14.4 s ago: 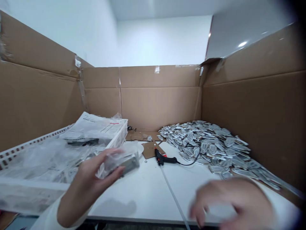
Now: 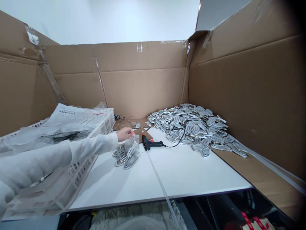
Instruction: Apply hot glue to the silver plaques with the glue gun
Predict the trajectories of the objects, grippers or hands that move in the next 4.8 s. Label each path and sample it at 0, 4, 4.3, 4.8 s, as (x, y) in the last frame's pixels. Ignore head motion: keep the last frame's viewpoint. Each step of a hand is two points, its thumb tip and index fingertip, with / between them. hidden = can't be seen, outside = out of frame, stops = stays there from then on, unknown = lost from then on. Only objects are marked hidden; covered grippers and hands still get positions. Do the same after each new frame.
clear plastic bag: (131, 148) (124, 140) (112, 124) (3, 153)
left hand: (136, 135)/(133, 136) (128, 133)/(126, 138) (112, 120)/(112, 124) unknown

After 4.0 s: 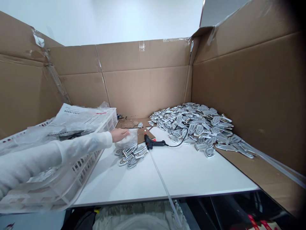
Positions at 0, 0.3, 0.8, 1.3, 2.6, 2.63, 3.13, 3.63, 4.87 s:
clear plastic bag: (127, 139) (115, 123) (14, 150) (14, 150) (14, 150) (14, 150) hidden hidden hidden
silver shield-shaped plaque: hidden hidden hidden hidden (136, 145) (136, 145) (140, 140) (141, 136) (127, 127)
black hot glue gun: (153, 143) (153, 143) (153, 143) (153, 143) (153, 143) (153, 143) (153, 143) (153, 143) (145, 128)
left hand: (131, 132)/(129, 137) (115, 119)/(115, 123) unknown

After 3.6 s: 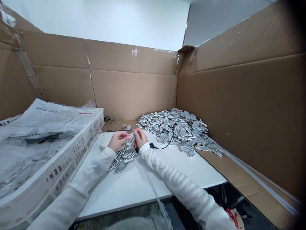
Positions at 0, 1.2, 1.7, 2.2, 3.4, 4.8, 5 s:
silver shield-shaped plaque: (131, 139) (116, 130) (122, 133) (124, 132) (124, 133) (125, 132) (118, 134)
black hot glue gun: (146, 146) (136, 132) (133, 135) (132, 136) (133, 136) hidden hidden
left hand: (130, 137)/(129, 137) (121, 130)/(117, 132) (126, 135)/(123, 134) (128, 134)/(125, 132) (129, 135)/(126, 132) (123, 133)/(122, 134) (121, 130)/(119, 131)
right hand: (134, 132)/(132, 132) (133, 136)/(137, 129) (131, 135)/(131, 138) (132, 136)/(134, 141) (133, 135)/(133, 139) unknown

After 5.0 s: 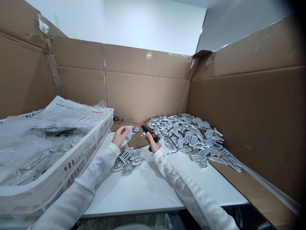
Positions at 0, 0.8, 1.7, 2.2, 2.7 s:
silver shield-shaped plaque: (128, 134) (134, 135) (133, 136) (133, 136) (137, 139)
black hot glue gun: hidden (145, 139) (145, 138) (145, 138) (150, 134)
left hand: (131, 130)/(129, 131) (136, 133)/(133, 133) (135, 133)/(133, 133) (135, 133)/(132, 133) (140, 138)/(140, 137)

